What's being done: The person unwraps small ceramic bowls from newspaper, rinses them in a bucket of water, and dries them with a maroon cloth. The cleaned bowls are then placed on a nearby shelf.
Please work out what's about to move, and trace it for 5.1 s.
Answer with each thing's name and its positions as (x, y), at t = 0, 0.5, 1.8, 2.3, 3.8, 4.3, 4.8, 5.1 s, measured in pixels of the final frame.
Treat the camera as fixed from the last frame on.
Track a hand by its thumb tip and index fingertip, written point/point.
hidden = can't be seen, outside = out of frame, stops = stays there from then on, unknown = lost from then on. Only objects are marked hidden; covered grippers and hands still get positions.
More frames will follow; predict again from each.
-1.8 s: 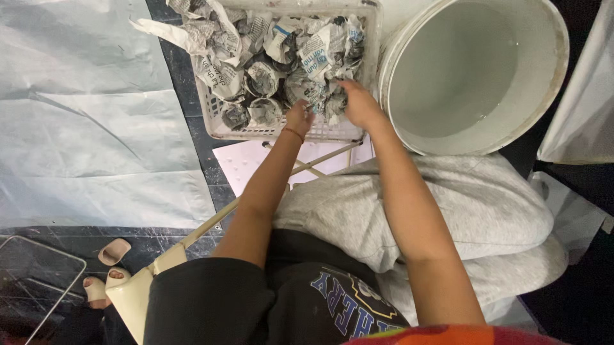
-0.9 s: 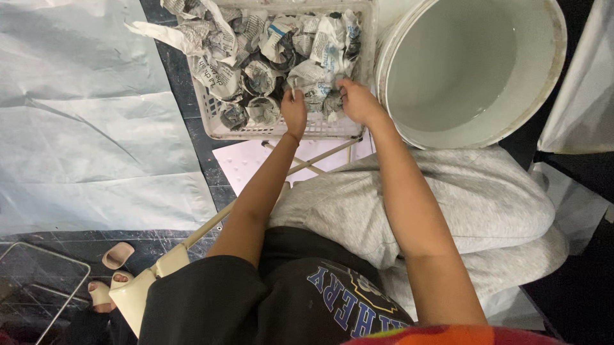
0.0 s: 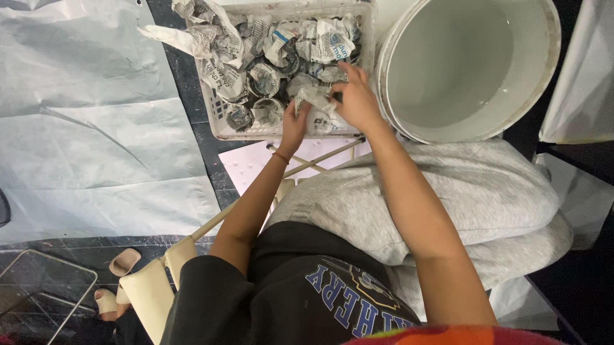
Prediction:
blue and white ceramic lid-shaped bowl: hidden (343, 68) (436, 66) (447, 70) (437, 74) (441, 75) (451, 59) (449, 70)
crumpled newspaper wrapper: (317, 100) (313, 41) (337, 50) stops
left hand: (308, 104)/(310, 100) (305, 70)/(303, 47) (450, 67)/(418, 49) (444, 51)/(434, 61) (461, 35)/(467, 51) (451, 46)/(439, 49) (434, 39)/(427, 46) (445, 35)/(454, 44)
right hand: (330, 103)/(332, 97) (360, 62)/(366, 60) (440, 66)/(437, 70) (436, 78)/(460, 54) (451, 74)/(440, 73) (448, 71)/(444, 82) (437, 81)/(454, 55) (436, 82)/(437, 71)

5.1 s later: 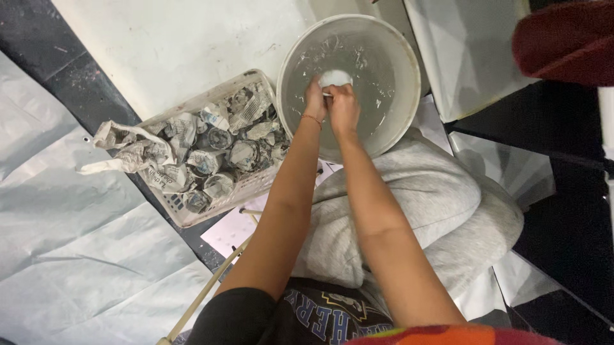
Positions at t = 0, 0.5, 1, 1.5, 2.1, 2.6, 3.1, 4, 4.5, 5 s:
blue and white ceramic lid-shaped bowl: (335, 83) (338, 94) (333, 79) (339, 85) (368, 85) (392, 78) (385, 109) (370, 174) (394, 177) (375, 234)
maroon cloth: (564, 43) (564, 43) (564, 43) (564, 43) (564, 43) outside (346, 106) (390, 133) (438, 260) (345, 239)
left hand: (314, 61)/(328, 62) (347, 87)/(321, 77) (334, 81)/(324, 61) (329, 85)/(328, 75) (360, 97)/(363, 84) (376, 73)/(378, 58) (337, 116)/(341, 90) (338, 188)/(348, 174) (377, 210)/(387, 187) (349, 261)/(373, 255)
right hand: (331, 96)/(325, 88) (345, 78)/(348, 80) (345, 69)/(344, 65) (346, 72)/(353, 62) (402, 123)/(400, 94) outside (361, 146)/(350, 123) (441, 183)/(420, 150) outside/(362, 338) outside

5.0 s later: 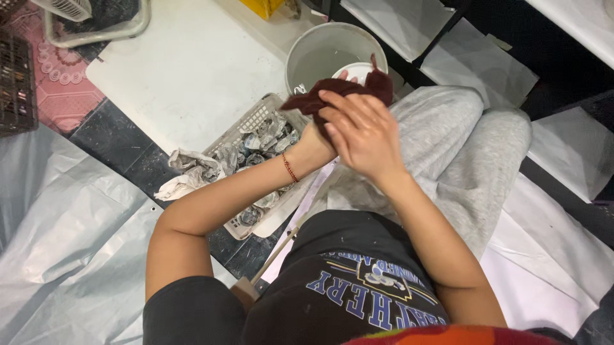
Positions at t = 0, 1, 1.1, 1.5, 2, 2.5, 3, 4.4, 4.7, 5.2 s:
blue and white ceramic lid-shaped bowl: (357, 79) (368, 100) (382, 98) (424, 61) (388, 83) (393, 91) (403, 95) (383, 113) (369, 110) (359, 111)
maroon cloth: (341, 96) (378, 88) (398, 93) (420, 108) (439, 121) (400, 140) (474, 112) (395, 140) (427, 120) (353, 113)
left hand: (358, 129)/(368, 104) (367, 118)/(367, 111) (375, 116)/(376, 108) (392, 93)/(393, 82) (356, 108)/(355, 98) (374, 126)/(368, 117) (361, 100)/(371, 90) (369, 111)/(404, 87) (352, 95)/(388, 81) (326, 90)/(367, 77)
right hand: (329, 125)/(327, 114) (410, 102)/(398, 81) (447, 77)/(424, 64) (432, 123)/(445, 105) (450, 114)/(474, 108) (413, 125)/(415, 113) (557, 119)/(512, 92) (370, 158)/(382, 148) (428, 111)/(449, 97) (350, 147)/(355, 119)

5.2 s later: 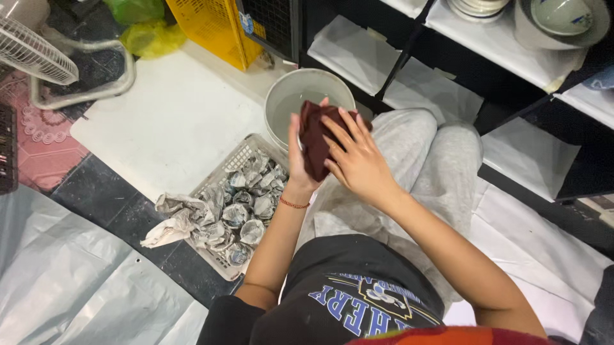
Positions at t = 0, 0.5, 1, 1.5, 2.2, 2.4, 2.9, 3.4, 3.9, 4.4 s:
blue and white ceramic lid-shaped bowl: (328, 131) (320, 133) (329, 129) (324, 131) (327, 129) (329, 128) (337, 140) (345, 136) (351, 145) (357, 146)
maroon cloth: (324, 134) (318, 122) (330, 118) (328, 123) (356, 113) (370, 132) (370, 138) (375, 139) (378, 138) (377, 153)
left hand: (294, 115)/(329, 100) (301, 120)/(314, 99) (310, 117)/(334, 105) (306, 114)/(331, 106) (322, 120)/(335, 101) (317, 115)/(329, 95) (339, 144)/(319, 98) (343, 132)/(334, 123) (349, 130)/(343, 128) (348, 120)/(361, 131)
right hand: (323, 164)/(323, 138) (317, 131)/(322, 113) (337, 124)/(346, 101) (335, 132)/(339, 113) (362, 122)/(370, 101) (383, 128)/(371, 107) (366, 144)/(368, 121) (374, 146)/(385, 116) (378, 148)/(388, 118) (386, 147)/(376, 138)

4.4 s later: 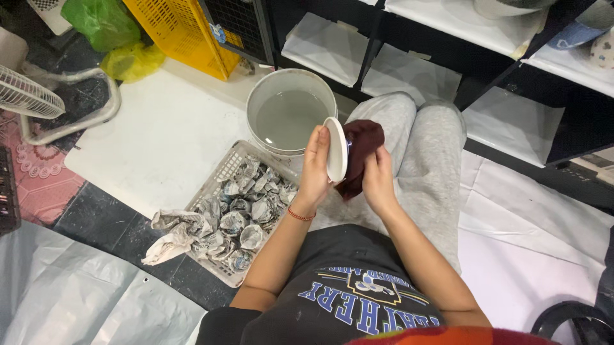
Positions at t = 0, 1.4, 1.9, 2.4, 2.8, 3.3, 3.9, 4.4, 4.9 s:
maroon cloth: (360, 153) (422, 36) (426, 45) (422, 53) (383, 93) (340, 38) (346, 15) (349, 37) (349, 37)
right hand: (367, 146)/(357, 138) (443, 7)/(439, 6) outside/(437, 12) (450, 17)/(453, 10) (395, 74)/(397, 58) (357, 7)/outside (321, 34)/(329, 1) (319, 78)/(321, 62) (253, 160)/(249, 158)

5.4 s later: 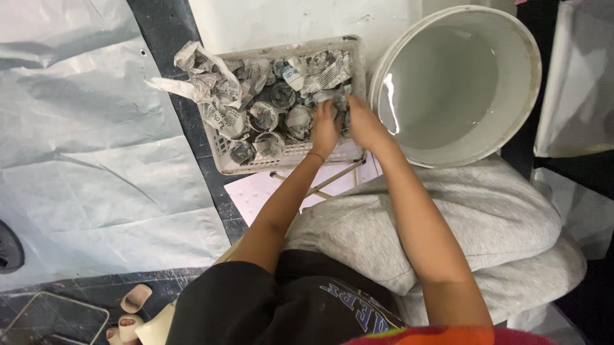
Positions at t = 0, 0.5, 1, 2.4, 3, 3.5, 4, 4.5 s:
crumpled newspaper wrapper with blue print: (334, 103) (325, 108) (323, 111) (327, 103) (332, 104) (329, 102) (330, 118) (316, 103)
left hand: (337, 122)/(333, 104) (314, 134)/(304, 115) (306, 125)/(302, 118) (302, 104)/(312, 94) (317, 114)/(318, 87) (319, 111)/(317, 85) (324, 127)/(324, 108) (309, 117)/(307, 104)
right hand: (355, 121)/(347, 97) (352, 116)/(343, 101) (347, 118)/(339, 104) (350, 90)/(349, 81) (352, 92)/(350, 80) (344, 98)/(351, 86) (345, 93)/(356, 96) (324, 123)/(331, 119)

